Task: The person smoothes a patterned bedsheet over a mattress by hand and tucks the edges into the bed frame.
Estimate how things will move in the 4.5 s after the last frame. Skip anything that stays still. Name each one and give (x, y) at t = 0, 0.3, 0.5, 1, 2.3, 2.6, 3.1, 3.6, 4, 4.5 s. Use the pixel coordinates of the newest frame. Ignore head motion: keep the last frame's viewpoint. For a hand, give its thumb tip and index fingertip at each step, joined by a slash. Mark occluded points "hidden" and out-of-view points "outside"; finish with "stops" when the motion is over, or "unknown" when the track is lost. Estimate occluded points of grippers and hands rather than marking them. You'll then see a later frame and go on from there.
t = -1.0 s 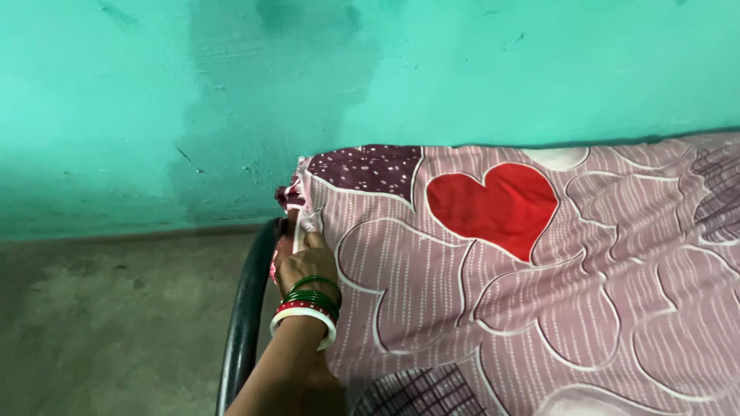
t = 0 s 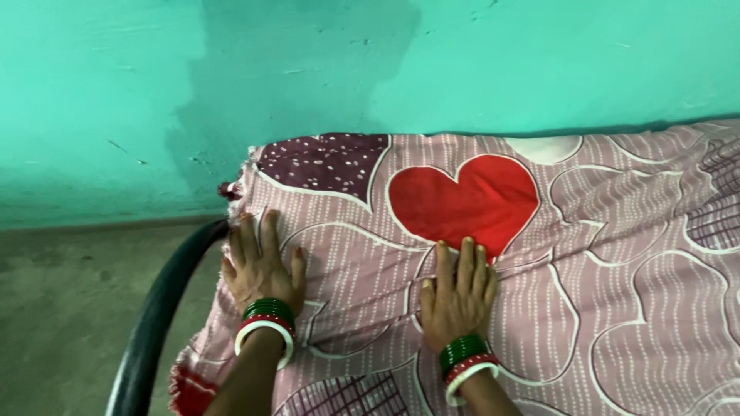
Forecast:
pink heart-patterned bedsheet: (509, 283) (534, 272) (529, 264) (521, 247) (560, 227) (577, 226) (570, 233) (600, 237) (609, 231) (610, 227)
left hand: (298, 253)/(270, 213) (329, 237)/(303, 192) (398, 216)/(389, 174) (385, 228)/(381, 186) (554, 202)/(556, 164) (559, 178)/(548, 142) (562, 187)/(557, 148) (561, 188)/(554, 154) (558, 190)/(550, 155) (556, 191)/(546, 152)
right hand: (426, 283)/(445, 241) (431, 282)/(451, 241) (426, 274)/(447, 232) (565, 194)/(564, 162) (588, 176)/(598, 139) (589, 177)/(604, 140) (572, 180)/(591, 139) (727, 168)/(735, 134) (676, 198)/(682, 187) (719, 202)/(723, 201)

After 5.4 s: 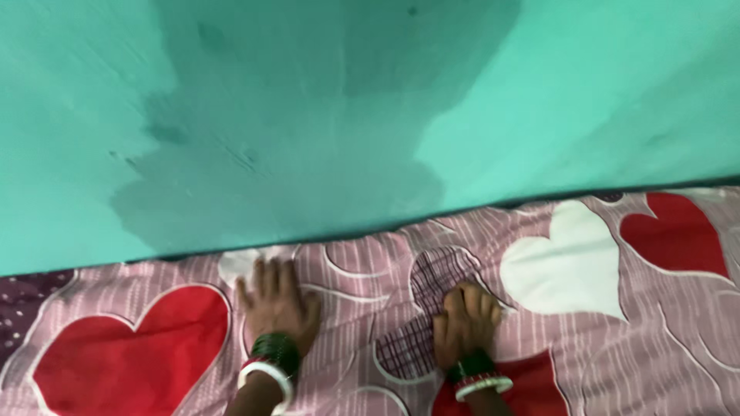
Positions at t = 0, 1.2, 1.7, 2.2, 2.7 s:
pink heart-patterned bedsheet: (376, 324) (436, 316) (463, 299) (459, 308) (452, 316)
left hand: (315, 296)/(299, 256) (450, 276)/(433, 236) (450, 274)/(436, 230) (444, 272)/(433, 230) (443, 277)/(433, 235)
right hand: (439, 313)/(448, 299) (535, 241)/(543, 210) (488, 252)/(485, 218) (554, 218)/(559, 200) (560, 222)/(568, 201)

